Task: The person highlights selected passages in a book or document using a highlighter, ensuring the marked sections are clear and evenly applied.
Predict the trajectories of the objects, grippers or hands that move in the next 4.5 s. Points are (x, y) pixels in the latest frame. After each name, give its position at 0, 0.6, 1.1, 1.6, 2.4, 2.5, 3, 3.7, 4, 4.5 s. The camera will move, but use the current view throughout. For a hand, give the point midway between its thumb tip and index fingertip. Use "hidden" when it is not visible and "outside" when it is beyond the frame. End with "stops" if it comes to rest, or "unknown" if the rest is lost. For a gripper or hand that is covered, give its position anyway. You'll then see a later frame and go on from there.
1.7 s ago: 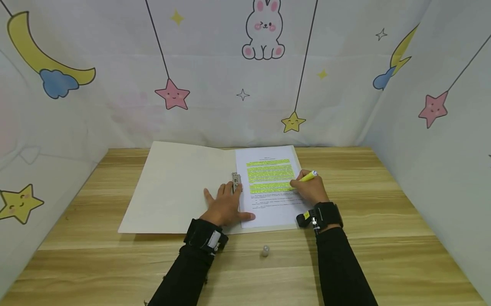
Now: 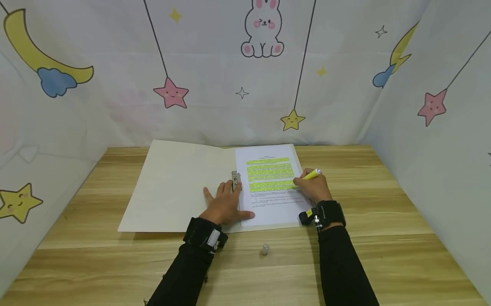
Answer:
yellow highlighter: (311, 176) (311, 176) (313, 175) (314, 176) (316, 175) (316, 175) (317, 176) (297, 169) (275, 176) (268, 179)
right hand: (293, 182) (294, 182) (295, 182) (297, 182) (298, 182) (299, 182) (299, 181) (276, 175) (256, 181) (251, 186)

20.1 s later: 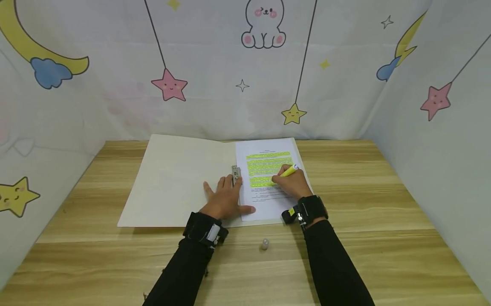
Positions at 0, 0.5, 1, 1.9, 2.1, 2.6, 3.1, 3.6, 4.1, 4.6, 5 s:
yellow highlighter: (288, 173) (288, 172) (289, 172) (291, 172) (291, 173) (293, 172) (294, 172) (295, 172) stops
right hand: (272, 179) (273, 179) (274, 179) (276, 179) (276, 179) (277, 179) (278, 179) stops

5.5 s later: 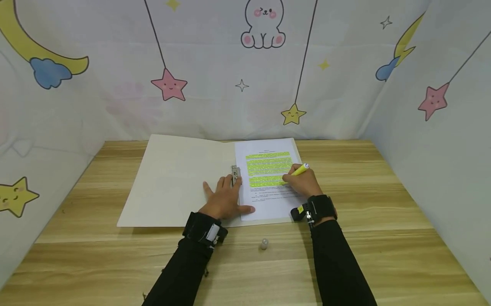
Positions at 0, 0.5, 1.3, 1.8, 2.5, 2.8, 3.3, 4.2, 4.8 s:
yellow highlighter: (298, 171) (300, 171) (301, 171) (302, 171) (303, 171) (304, 171) (306, 171) (301, 166) (274, 174)
right hand: (282, 179) (283, 179) (285, 178) (286, 178) (288, 178) (288, 178) (289, 178) (279, 173) (256, 180)

